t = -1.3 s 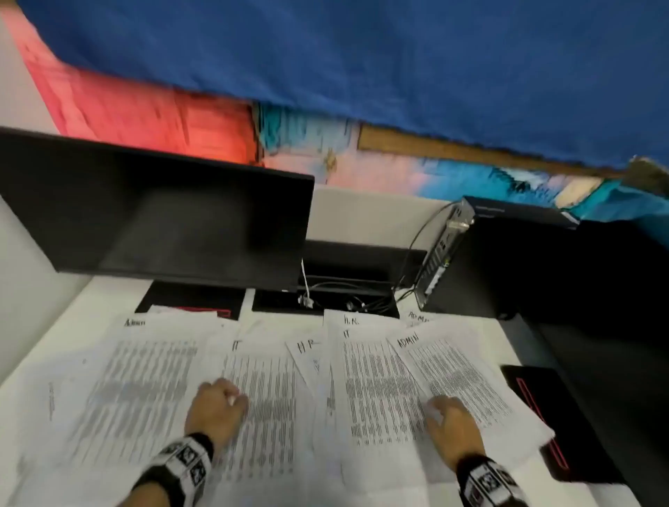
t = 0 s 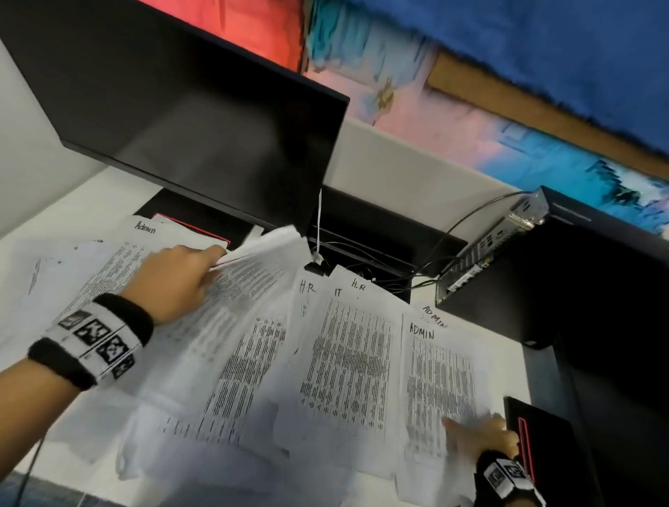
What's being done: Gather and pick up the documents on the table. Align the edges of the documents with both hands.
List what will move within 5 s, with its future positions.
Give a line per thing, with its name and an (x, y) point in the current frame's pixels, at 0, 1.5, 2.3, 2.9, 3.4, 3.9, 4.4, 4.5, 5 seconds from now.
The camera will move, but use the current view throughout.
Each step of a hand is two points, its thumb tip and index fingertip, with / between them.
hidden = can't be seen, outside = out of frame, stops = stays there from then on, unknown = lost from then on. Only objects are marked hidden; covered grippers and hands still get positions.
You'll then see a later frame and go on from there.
stack of printed paper documents: (293, 366) (258, 355) (200, 352) (181, 334) (167, 255) (228, 338) (226, 349) (231, 338) (259, 225)
left hand: (213, 272)/(212, 264) (310, 355)/(288, 333) (57, 282)/outside (85, 286)/(86, 269) outside (179, 305)/(163, 275) (179, 331)/(171, 321) (175, 325)/(185, 309) (112, 238)/(130, 202)
right hand: (440, 418)/(498, 425) (358, 378)/(379, 388) (303, 380)/(325, 380) (267, 374)/(271, 372) (283, 385)/(290, 374) (317, 340)/(301, 341) (263, 381)/(275, 380) (265, 382)/(272, 375) (275, 303)/(262, 279)

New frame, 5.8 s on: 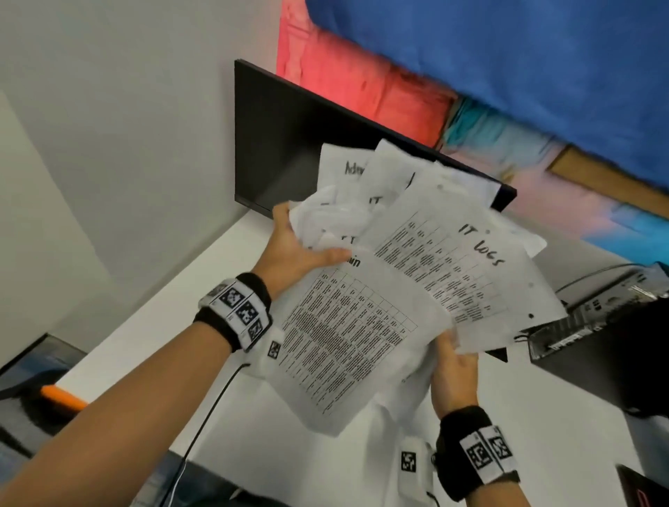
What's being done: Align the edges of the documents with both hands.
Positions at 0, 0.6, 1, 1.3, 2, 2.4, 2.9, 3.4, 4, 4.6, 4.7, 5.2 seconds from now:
stack of printed paper documents: (392, 282) (400, 239) (367, 265) (364, 276) (365, 248) (382, 301) (367, 315) (367, 308) (367, 309) (385, 335) stops
left hand: (347, 254)/(307, 210) (329, 231)/(310, 203) (338, 253)/(308, 205) (328, 261)/(318, 233) (309, 236)/(314, 224) (296, 256)/(302, 252) (313, 285)/(299, 262) (314, 271)/(302, 262) (310, 249)/(297, 253) (299, 309)/(303, 287) (290, 306)/(301, 294) (303, 271)/(311, 275)
right hand: (442, 321)/(443, 306) (404, 303)/(421, 280) (377, 313)/(391, 291) (378, 309)/(389, 286) (405, 313)/(397, 303) (446, 318)/(444, 302) (414, 352)/(433, 329) (425, 340)/(447, 317) (429, 330)/(452, 306) (437, 366)/(438, 361) (437, 368)/(437, 370) (439, 361)/(442, 348)

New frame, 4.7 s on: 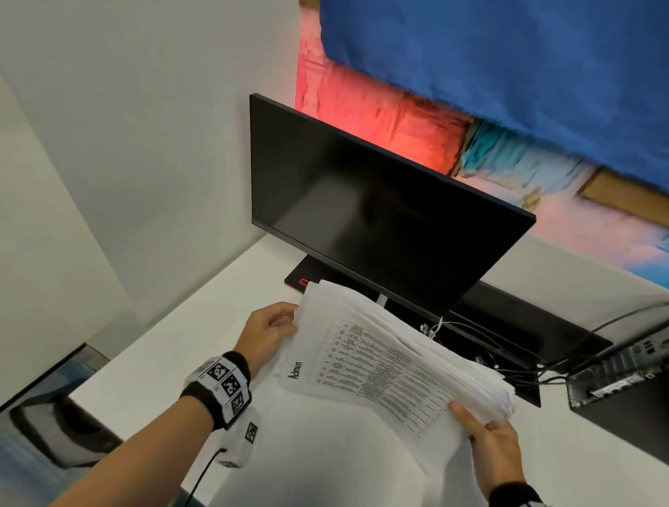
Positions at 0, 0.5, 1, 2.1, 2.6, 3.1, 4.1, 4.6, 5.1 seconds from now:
stack of printed paper documents: (389, 368) (391, 367) (391, 366) (393, 366) (384, 310) (374, 323) (389, 364) (363, 350) (359, 355)
left hand: (293, 331)/(304, 320) (306, 297)/(314, 300) (320, 277)/(325, 278) (339, 335)/(313, 264) (324, 302)/(313, 290) (337, 246)/(319, 257) (330, 325)/(329, 300) (315, 287)/(306, 289) (322, 308)/(307, 296)
right hand: (451, 409)/(451, 412) (454, 401)/(458, 387) (453, 405)/(454, 386) (458, 409)/(457, 394) (446, 369)/(454, 350) (430, 368)/(438, 352) (441, 406)/(441, 388) (431, 379)/(440, 356) (423, 382)/(429, 366)

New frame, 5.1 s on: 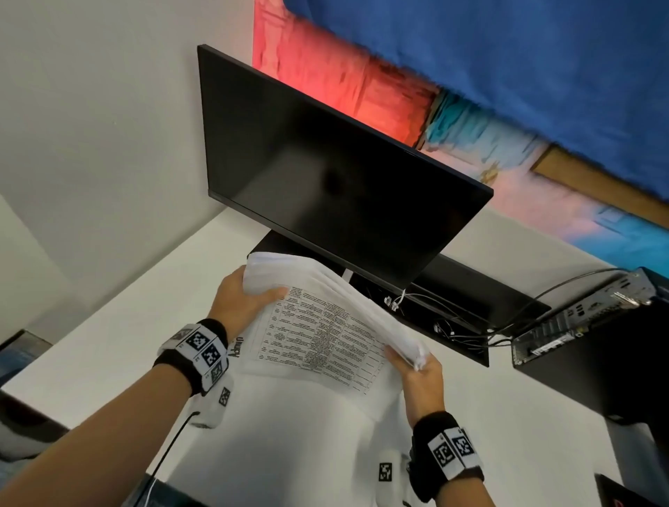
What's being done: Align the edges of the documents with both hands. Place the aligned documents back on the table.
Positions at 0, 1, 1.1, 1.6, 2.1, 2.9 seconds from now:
stack of printed paper documents: (324, 329) (332, 306) (333, 308) (336, 303) (267, 277) (173, 319)
left hand: (286, 284)/(270, 272) (285, 289)/(273, 273) (291, 292)/(279, 277) (276, 288)/(270, 286) (204, 220)/(188, 207) (101, 321)/(99, 316)
right hand: (385, 351)/(391, 336) (382, 331)/(404, 307) (384, 331)/(398, 316) (383, 323)/(405, 303) (339, 305)/(332, 303) (273, 375)/(276, 380)

